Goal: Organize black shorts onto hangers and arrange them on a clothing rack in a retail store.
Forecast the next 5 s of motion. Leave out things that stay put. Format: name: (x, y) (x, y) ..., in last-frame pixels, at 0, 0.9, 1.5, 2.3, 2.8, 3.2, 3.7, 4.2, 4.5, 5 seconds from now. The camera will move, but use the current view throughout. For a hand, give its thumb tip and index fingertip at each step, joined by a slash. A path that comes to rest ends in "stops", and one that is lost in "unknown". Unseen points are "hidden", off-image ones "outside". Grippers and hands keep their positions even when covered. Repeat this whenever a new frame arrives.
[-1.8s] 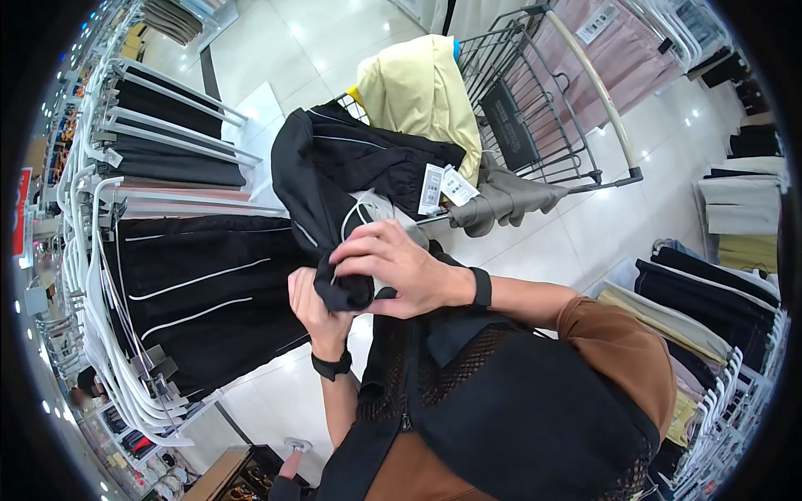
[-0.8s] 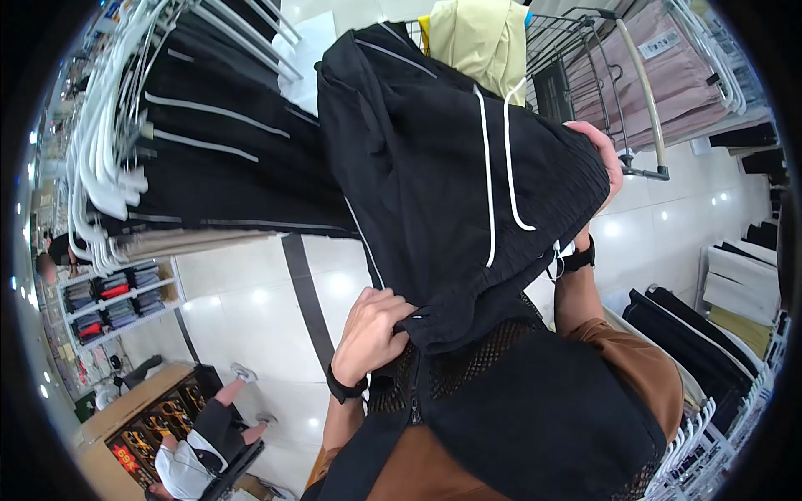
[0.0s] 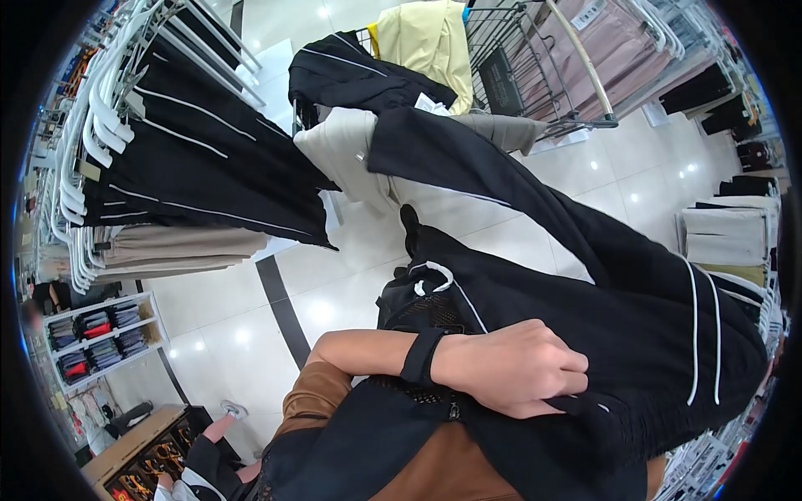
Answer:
black drawstring pants with white piping: (601, 313) (294, 201) (300, 68) (342, 44) (352, 85) (414, 119) (521, 105) (541, 38) (539, 23) (530, 7)
white clip hanger: hidden (96, 105) (107, 71) (102, 112) (214, 189) (290, 191) (336, 45) outside outside outside
left hand: (539, 407)/(551, 385) (238, 268)/(221, 258) (96, 117)/(108, 124) (112, 218)/(125, 204) (222, 280)/(237, 272) (266, 330)/(280, 303) (224, 250)/(265, 208) (262, 108)/(304, 97) (261, 107)/(305, 92) (367, 53)/(400, 44)
right hand: (705, 210)/(702, 188) (440, 103)/(421, 94) (411, 41)/(430, 20) (396, 34)/(419, 29) (388, 26)/(390, 13) (474, 50)/(474, 50) outside outside outside outside

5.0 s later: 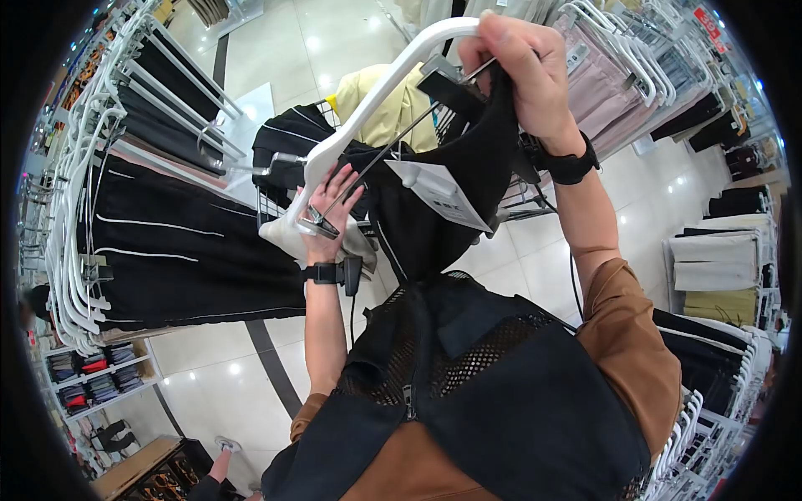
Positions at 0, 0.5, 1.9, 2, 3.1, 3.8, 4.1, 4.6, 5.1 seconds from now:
black drawstring pants with white piping: (439, 200) (422, 184) (370, 201) (368, 202) (371, 209) (370, 221) (367, 236) (347, 245) (345, 238)
white clip hanger: (332, 148) (399, 49) (386, 110) (384, 113) (356, 164) (349, 161) (355, 142) (340, 162) (330, 159)
left hand: (300, 187)/(337, 163) (374, 156)/(367, 143) (280, 132)/(296, 149) (276, 134)/(294, 153) (318, 162)/(316, 182) (335, 184)/(324, 184) (329, 207)/(315, 211) (282, 218)/(288, 246) (279, 215)/(285, 236)
right hand: (489, 29)/(461, 61) (579, 71)/(536, 85) (506, 129)/(481, 138) (498, 131)/(476, 141) (399, 116)/(393, 114) (312, 132)/(322, 167) (305, 145)/(330, 157) (305, 207)/(312, 171) (297, 138)/(317, 166)

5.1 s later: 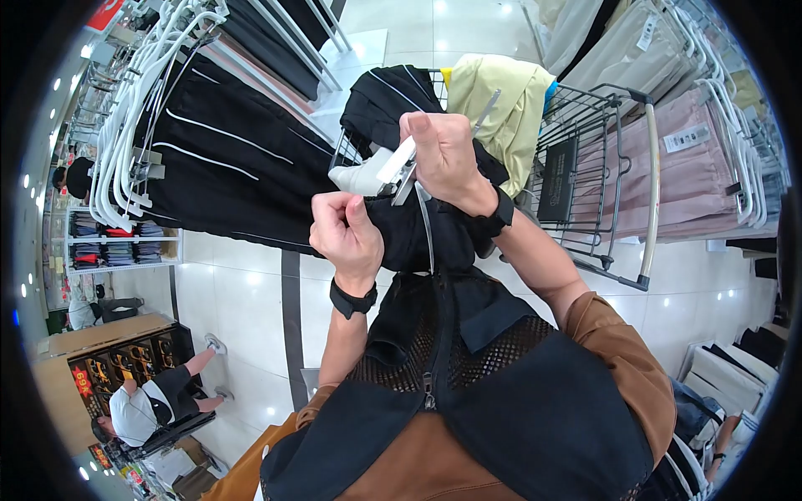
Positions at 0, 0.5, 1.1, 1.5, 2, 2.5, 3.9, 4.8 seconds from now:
black drawstring pants with white piping: (416, 235) (419, 227) (492, 251) (539, 236) (523, 229) (444, 220) (412, 264) (256, 293)
white clip hanger: (432, 150) (422, 149) (482, 89) (555, 104) (554, 128) (471, 168) (431, 193) (256, 268)
left hand: (357, 187)/(356, 207) (354, 179)/(351, 196) (448, 181)/(462, 133) (440, 130)/(454, 132) (446, 130)/(461, 143) (446, 163)/(441, 154) (385, 195)/(363, 212) (179, 293)/(190, 293)
right hand: (405, 117)/(415, 150) (384, 122)/(392, 152) (681, 211)/(583, 174) (746, 222)/(694, 210) (698, 198)/(659, 209) (490, 132)/(466, 122) (389, 141)/(391, 184) (316, 281)/(307, 244)

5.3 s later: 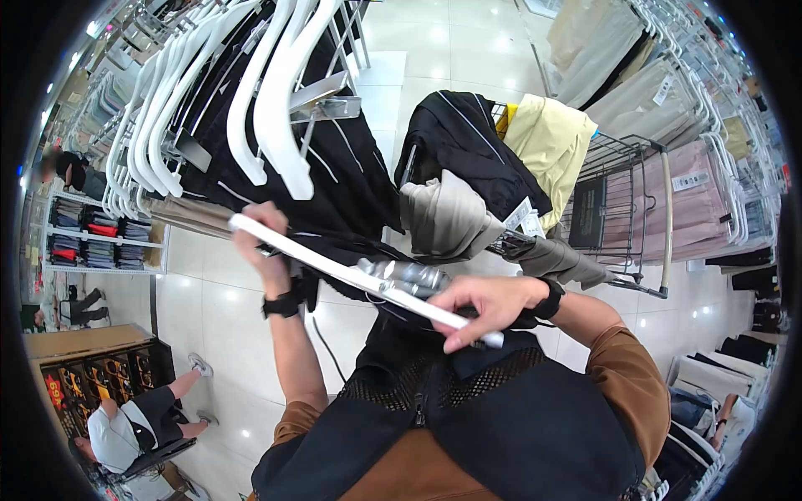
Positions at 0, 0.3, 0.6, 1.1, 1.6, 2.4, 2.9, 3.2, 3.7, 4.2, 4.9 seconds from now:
black drawstring pants with white piping: (357, 269) (357, 241) (352, 228) (327, 229) (333, 209) (265, 185) (331, 167) stops
white clip hanger: (370, 283) (366, 274) (300, 257) (200, 192) (199, 122) (192, 59) (205, 60) stops
white clip hanger: (266, 50) (266, 50) (266, 50) (266, 50) (266, 50) (266, 50) (266, 50) (266, 50) (287, 24) (258, 40) (271, 161)
left hand: (240, 220)/(270, 223) (291, 183)/(292, 164) (261, 182)/(264, 153) (235, 175)/(244, 148) (236, 172)/(244, 148) (233, 210)/(239, 187) (196, 296)/(194, 277) (219, 164)/(198, 125) (272, 49)/(280, 55) (249, 38)/(271, 27) (302, 217)/(299, 203)
right hand: (448, 353)/(459, 334) (395, 348)/(403, 338) (313, 341)/(322, 328) (195, 316)/(203, 294) (148, 240)/(170, 200) (152, 101)/(159, 101) (216, 254)/(201, 216) (347, 240)/(342, 235) (405, 244)/(403, 240) (394, 261)/(393, 258) (416, 257)/(414, 255)

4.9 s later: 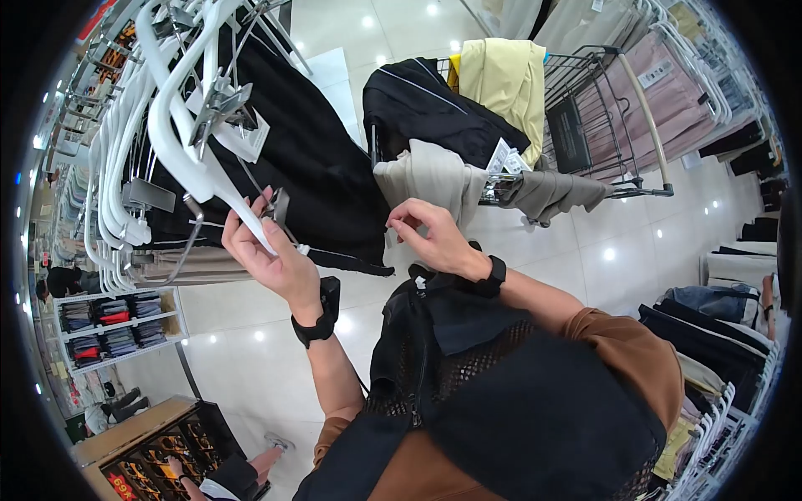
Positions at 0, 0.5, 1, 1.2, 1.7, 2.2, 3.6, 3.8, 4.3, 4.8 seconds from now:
white clip hanger: (215, 175) (307, 244) (496, 148) (574, 141) (612, 217) (586, 153) (498, 264) (490, 324) (482, 405) (597, 232)
black drawstring pants with white piping: (436, 115) (436, 115) (436, 115) (436, 115) (449, 113) (490, 105) (426, 247) (420, 309) (410, 427) (458, 342)
left hand: (264, 219)/(259, 208) (364, 282)/(356, 271) (484, 219)/(481, 207) (522, 153)/(518, 151) (495, 142)/(494, 126) (513, 141)/(522, 132) (431, 372)/(408, 374) (397, 443)/(374, 447) (391, 487)/(379, 495) (448, 417)/(424, 408)
right hand: (399, 224)/(396, 224) (411, 234)/(403, 217) (479, 159)/(483, 147) (567, 135)/(557, 136) (609, 226)/(604, 231) (577, 175)/(584, 168) (523, 310)/(492, 265) (518, 362)/(470, 326) (515, 439)/(460, 410) (573, 285)/(578, 251)

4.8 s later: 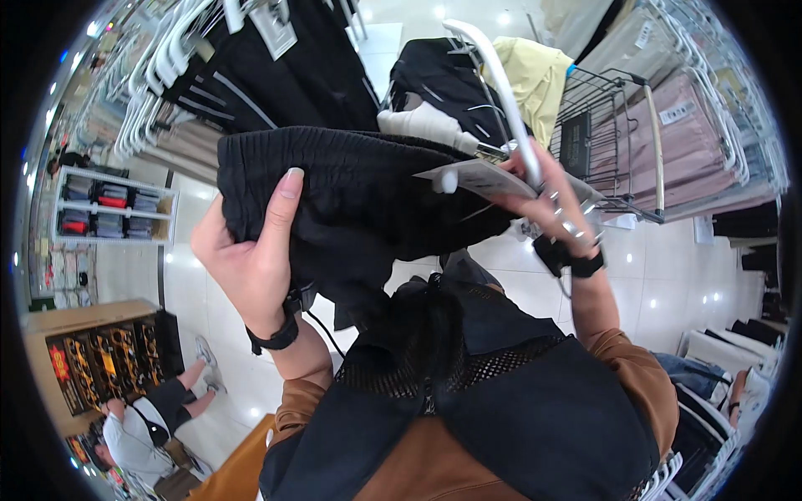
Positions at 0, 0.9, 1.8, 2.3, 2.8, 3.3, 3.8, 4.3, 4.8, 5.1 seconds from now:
white clip hanger: (524, 144) (581, 86) (545, 96) (534, 100) (526, 63) (548, 28) (539, 19) (568, 9) (605, 23) (619, 5)
black drawstring pants with white piping: (363, 207) (462, 106) (501, 109) (491, 121) (468, 107) (480, 108) (498, 101) (547, 141) (590, 126) (581, 128)
left hand: (291, 177)/(280, 166) (445, 48)/(433, 49) (527, 101)/(503, 68) (501, 74)/(485, 76) (486, 51)/(470, 48) (491, 60)/(475, 50) (511, 63)/(494, 48) (479, 88)/(468, 60) (519, 89)/(514, 79) (527, 90)/(521, 90)
right hand: (497, 200)/(505, 164) (580, 79)/(571, 91) (555, 99)/(525, 128) (549, 108)/(521, 146) (541, 96)/(539, 99) outside/(525, 18) outside/(520, 26) (711, 88)/(645, 69) (740, 131)/(699, 100) (717, 155)/(685, 111)

